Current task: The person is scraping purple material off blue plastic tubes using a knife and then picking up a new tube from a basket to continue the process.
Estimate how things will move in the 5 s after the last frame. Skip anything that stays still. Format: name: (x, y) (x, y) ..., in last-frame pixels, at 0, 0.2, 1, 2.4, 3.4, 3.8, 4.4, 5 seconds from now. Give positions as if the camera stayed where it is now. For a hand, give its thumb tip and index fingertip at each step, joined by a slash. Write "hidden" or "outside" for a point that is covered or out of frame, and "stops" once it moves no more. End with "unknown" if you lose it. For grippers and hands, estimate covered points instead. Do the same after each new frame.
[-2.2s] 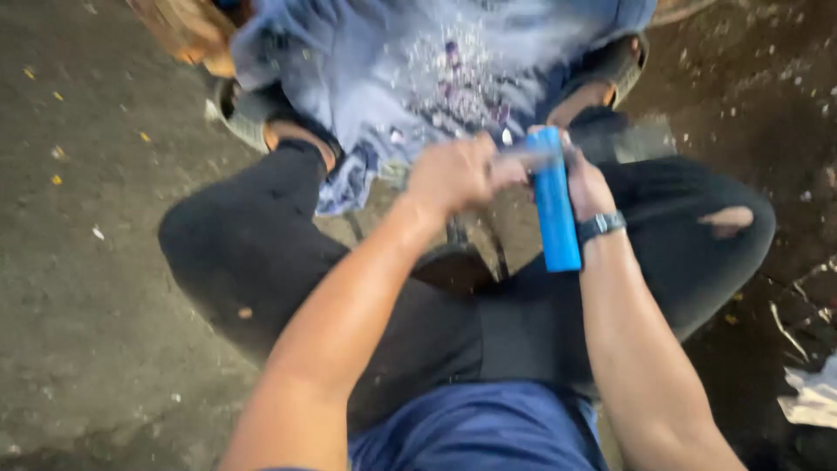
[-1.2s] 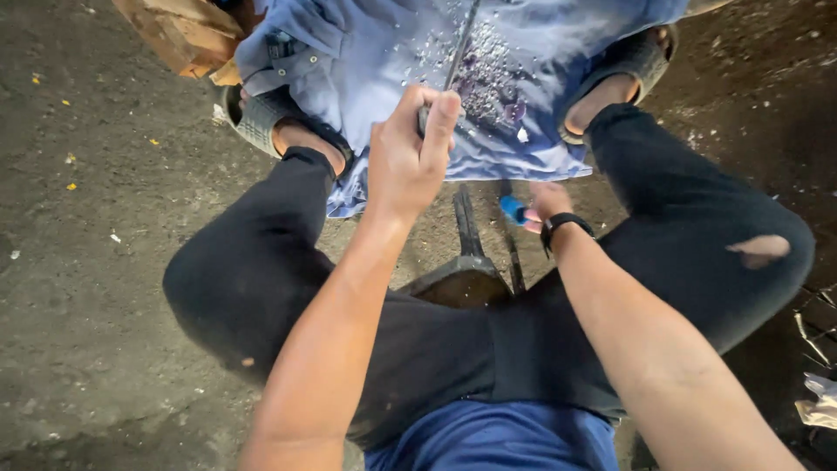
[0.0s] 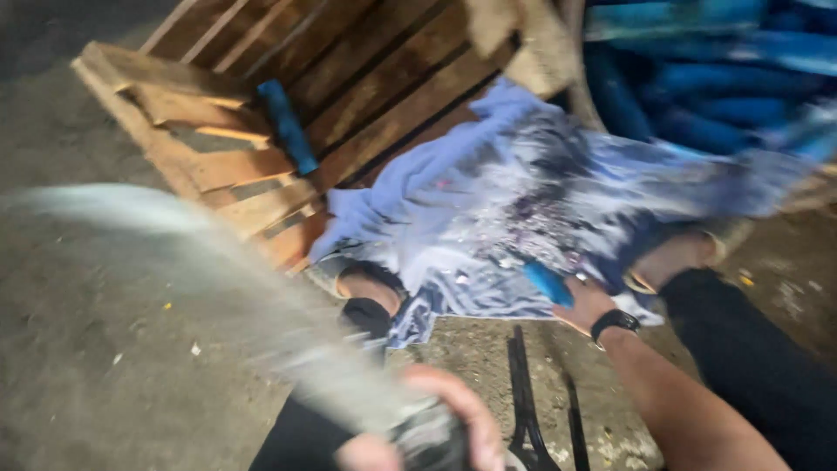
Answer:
long steel knife: (249, 294) (203, 422) (540, 303) (538, 282) (613, 329) (602, 344) (680, 415) (662, 396)
blue plastic tube: (549, 284) (531, 259) (708, 431) (410, 96) (410, 96) hidden hidden hidden
blue plastic tube with greenish residue: (674, 16) (674, 16) (674, 16) (714, 269) (652, 438) (647, 424) (625, 403) (635, 414)
left hand: (424, 422)/(432, 427) (452, 398)/(448, 388) (507, 356)/(477, 334) (517, 343)/(485, 330) (573, 379)/(535, 351) (570, 394)/(532, 364) (615, 439)/(563, 396) (604, 424)/(555, 387)
right hand: (549, 307)/(567, 284) (531, 289)/(540, 253) (728, 463)/(714, 384) (712, 271)/(718, 225) (661, 405)/(631, 417) (653, 407)/(626, 387) (621, 383)/(608, 407) (635, 380)/(612, 406)

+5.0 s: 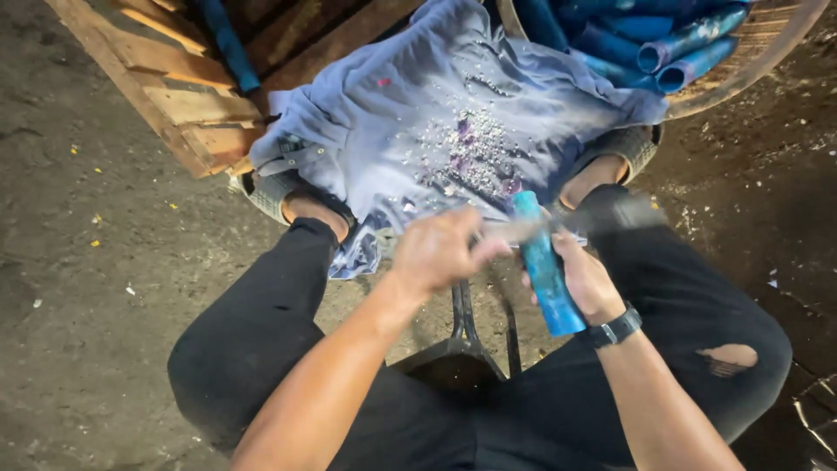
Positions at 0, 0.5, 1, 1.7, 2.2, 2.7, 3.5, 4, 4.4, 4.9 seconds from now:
long steel knife: (560, 222) (531, 205) (572, 238) (579, 249) (584, 261) (521, 196) (521, 201) (514, 199) (519, 207) (579, 271)
left hand: (512, 248)/(476, 237) (492, 237)/(454, 226) (519, 262)/(482, 246) (523, 272)/(487, 251) (532, 275)/(497, 254) (496, 235)/(455, 229) (492, 234)/(456, 228) (484, 228)/(454, 233) (494, 231)/(463, 233) (526, 286)/(493, 262)
right hand: (542, 223)/(525, 254) (549, 226)/(531, 214) (552, 221)/(525, 239) (550, 225)/(537, 217) (552, 222)/(532, 207) (555, 219)/(537, 208) (556, 224)/(539, 213) (542, 230)/(523, 235) (540, 223)/(522, 224) (532, 223)/(521, 223)

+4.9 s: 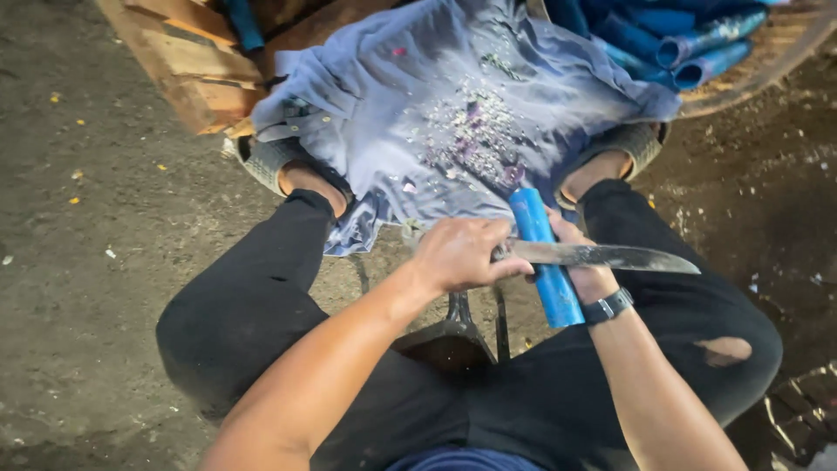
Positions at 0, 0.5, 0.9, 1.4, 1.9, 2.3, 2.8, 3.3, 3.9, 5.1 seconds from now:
long steel knife: (588, 256) (567, 231) (558, 215) (530, 179) (589, 256) (574, 232) (531, 181) (578, 239) (564, 217) (580, 241)
left hand: (534, 268)/(500, 243) (533, 252)/(491, 239) (528, 238)/(487, 225) (494, 213)/(460, 207) (535, 267)/(501, 238) (525, 247)/(489, 233) (494, 218)/(462, 207) (526, 256)/(493, 234) (523, 238)/(490, 225) (530, 258)/(496, 233)
right hand: (541, 206)/(528, 207) (553, 204)/(542, 197) (552, 207)/(540, 195) (553, 211)/(539, 197) (547, 196)/(532, 196) (548, 198)/(531, 211) (557, 205)/(529, 219) (560, 207)/(532, 229) stops

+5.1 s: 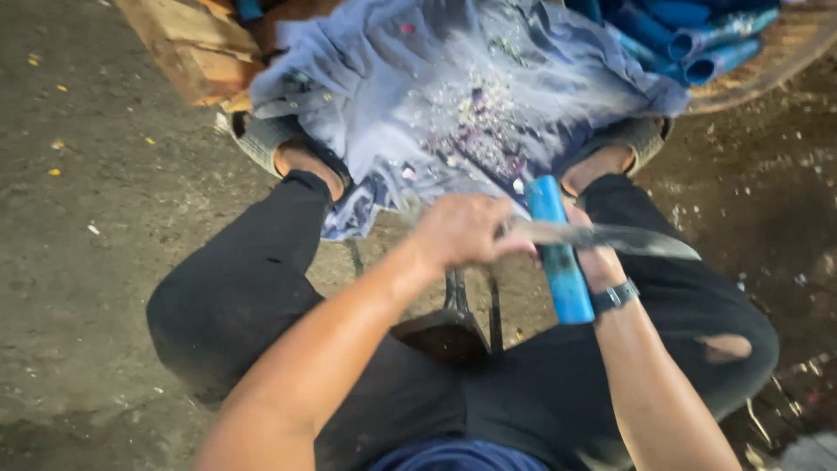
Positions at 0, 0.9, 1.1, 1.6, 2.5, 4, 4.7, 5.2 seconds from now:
long steel knife: (588, 237) (570, 226) (520, 165) (579, 225) (551, 187) (522, 162) (534, 90) (557, 96)
blue plastic tube with greenish residue: (558, 250) (552, 253) (556, 256) (553, 255) (559, 251) (568, 252) (598, 198) (567, 314)
left hand: (537, 252)/(502, 225) (529, 243)/(495, 220) (491, 195)/(452, 189) (526, 243)/(489, 216) (510, 213)/(473, 201) (508, 190)/(471, 194) (515, 174)/(503, 193) (541, 202)/(518, 203)
right hand: (568, 198)/(536, 225) (555, 199)/(530, 227) (552, 202)/(525, 232) (552, 201)/(524, 228) (559, 195)/(535, 207) (561, 200)/(532, 213) (646, 180)/(606, 153) (578, 290)/(546, 244)

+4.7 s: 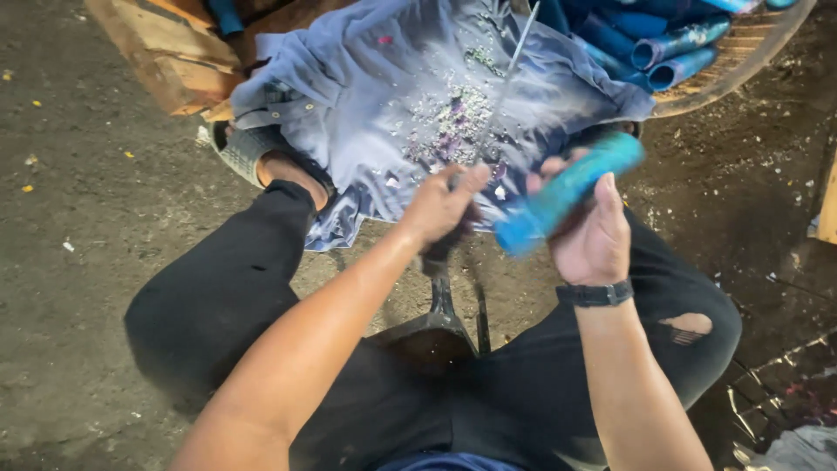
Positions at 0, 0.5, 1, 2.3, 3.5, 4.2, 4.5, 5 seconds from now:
long steel knife: (504, 92) (523, 93) (610, 353) (551, 328) (535, 303) (545, 322) (547, 336) (549, 329)
blue plastic tube with greenish residue: (569, 192) (543, 303) (527, 325) (531, 331) (527, 333) (531, 338) (530, 336) (535, 343)
left hand: (489, 172)/(479, 192) (513, 195)/(492, 199) (543, 385)/(509, 341) (500, 352)/(460, 315) (492, 332)/(457, 301) (495, 344)/(461, 304) (498, 352)/(466, 315) (502, 354)/(468, 313)
right hand: (612, 173)/(574, 150) (552, 279)/(520, 237) (546, 278)/(523, 266) (539, 301)/(515, 297) (539, 288)/(510, 300) (538, 295)/(511, 297) (546, 289)/(521, 290) (550, 303)/(521, 299)

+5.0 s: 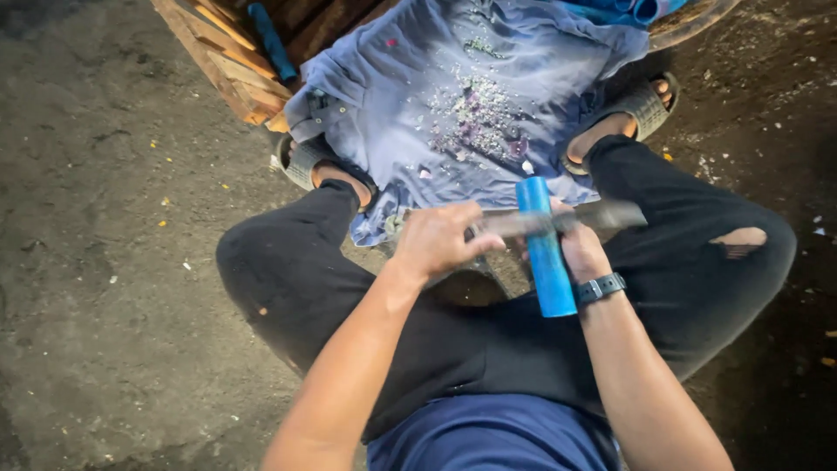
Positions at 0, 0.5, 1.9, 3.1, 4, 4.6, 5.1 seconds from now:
long steel knife: (549, 220) (541, 206) (553, 232) (528, 197) (535, 205) (549, 221) (554, 229)
left hand: (505, 246)/(475, 224) (500, 239)/(470, 222) (505, 250)/(479, 226) (489, 232)/(464, 219) (497, 234)/(466, 221) (503, 248)/(471, 230) (506, 252)/(476, 230)
right hand: (549, 200)/(528, 211) (547, 200)/(526, 220) (548, 196)/(530, 188) (548, 196)/(526, 222) (543, 195)/(534, 226) (546, 201)/(535, 205) (549, 199)/(532, 213)

